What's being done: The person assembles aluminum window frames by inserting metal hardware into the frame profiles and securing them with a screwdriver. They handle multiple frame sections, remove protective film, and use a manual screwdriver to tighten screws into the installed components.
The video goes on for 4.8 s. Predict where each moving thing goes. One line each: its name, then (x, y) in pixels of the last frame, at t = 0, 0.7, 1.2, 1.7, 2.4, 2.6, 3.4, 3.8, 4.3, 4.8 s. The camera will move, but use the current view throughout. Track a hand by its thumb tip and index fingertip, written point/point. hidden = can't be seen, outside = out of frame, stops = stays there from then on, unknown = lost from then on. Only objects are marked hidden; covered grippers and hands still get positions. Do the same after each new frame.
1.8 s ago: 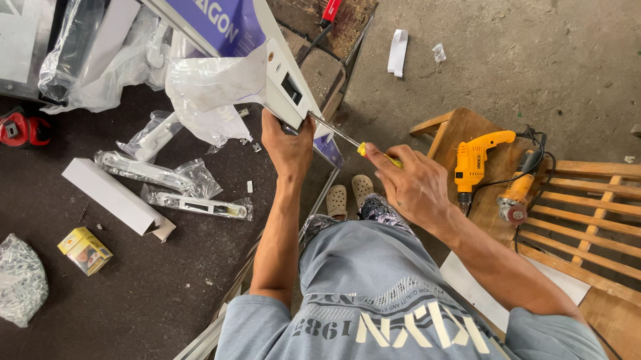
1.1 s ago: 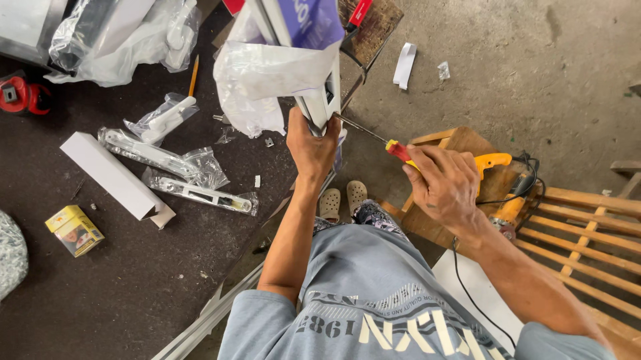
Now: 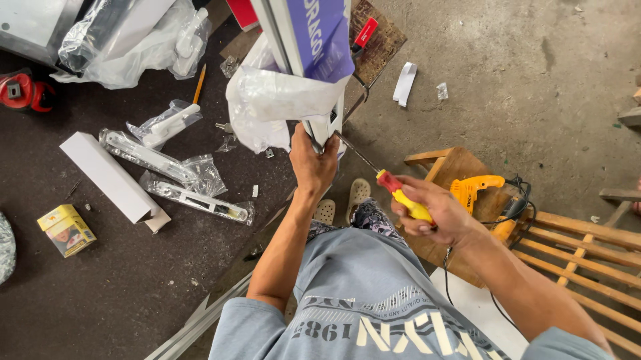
white aluminum window frame with purple film: (306, 60) (237, 69) (268, 78) (257, 94) (290, 112) (295, 112) (297, 93) (289, 116) (321, 85) (337, 94)
red and yellow screwdriver: (387, 180) (400, 171) (357, 58) (307, 39) (303, 32) stops
small metal latch piece: hidden hidden hidden hidden hidden hidden hidden (249, 105) (329, 82) (356, 72)
left hand: (334, 137)/(315, 121) (340, 133)/(322, 123) (355, 122)/(346, 128) (351, 97)/(338, 110) (363, 101)/(342, 90) (361, 103)/(341, 94) (366, 96)/(338, 99) (371, 90)/(337, 96) (335, 70)/(334, 102) (341, 73)/(338, 100)
right hand: (395, 198)/(389, 177) (428, 163)/(393, 173) (379, 69)/(361, 36) (344, 51)/(329, 33) (350, 107)/(331, 96) (351, 104)/(333, 94) (265, 103)/(251, 104) (238, 105)/(235, 102) (310, 85)/(314, 86) (341, 73)/(339, 75)

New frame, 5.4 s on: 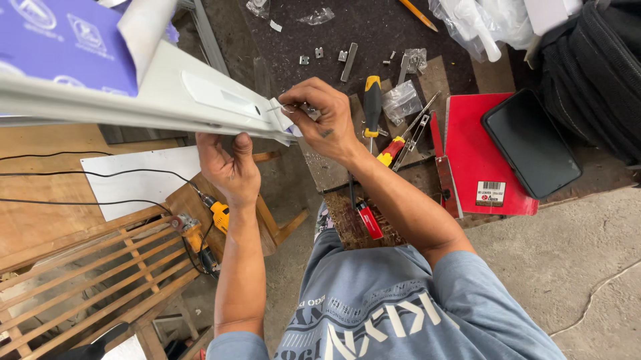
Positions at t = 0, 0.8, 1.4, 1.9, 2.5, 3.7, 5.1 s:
white aluminum window frame with purple film: (160, 90) (160, 97) (182, 86) (212, 67) (216, 62) (231, 98) (197, 77)
small metal latch piece: (277, 107) (261, 108) (264, 109) (260, 110) hidden hidden (305, 102)
left hand: (245, 134)/(228, 122) (244, 136)/(226, 122) (244, 134)/(230, 126) (243, 134)/(229, 123) (243, 139)/(231, 122) (278, 126)/(245, 104) (273, 130)/(239, 103)
right hand: (285, 108)/(285, 99) (266, 107)/(264, 99) (265, 96)/(271, 114) (257, 106)/(269, 106) (265, 100)/(275, 111) (363, 110)/(357, 102) (312, 106)/(312, 103)

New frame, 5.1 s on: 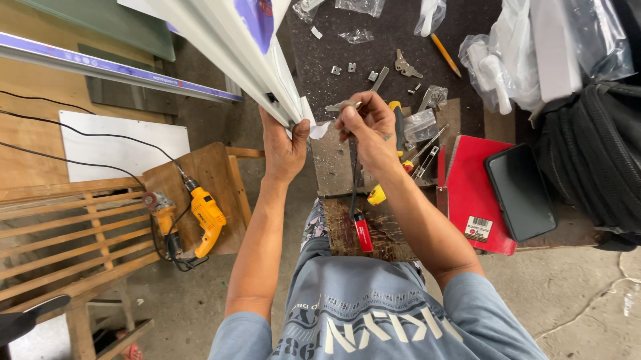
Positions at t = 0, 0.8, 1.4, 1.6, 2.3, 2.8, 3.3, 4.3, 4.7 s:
white aluminum window frame with purple film: (250, 55) (216, 65) (213, 67) (206, 63) (193, 79) (195, 81) (209, 77) (298, 38) (305, 30)
small metal latch piece: (343, 105) (316, 98) (316, 99) (314, 99) (321, 89) (313, 100) (305, 103) hidden hidden
left hand: (308, 123)/(279, 90) (306, 124)/(279, 97) (306, 124)/(283, 100) (304, 125)/(285, 102) (300, 128)/(277, 105) (302, 126)/(289, 109) (304, 125)/(293, 109) (310, 124)/(274, 82) (308, 125)/(270, 86)
right hand: (349, 110)/(349, 107) (316, 103)/(320, 98) (318, 105)/(321, 98) (316, 104)/(320, 98) (331, 97)/(328, 94) (327, 86)/(327, 102) (308, 98)/(315, 101) (306, 105)/(310, 101) (310, 102)/(310, 102)

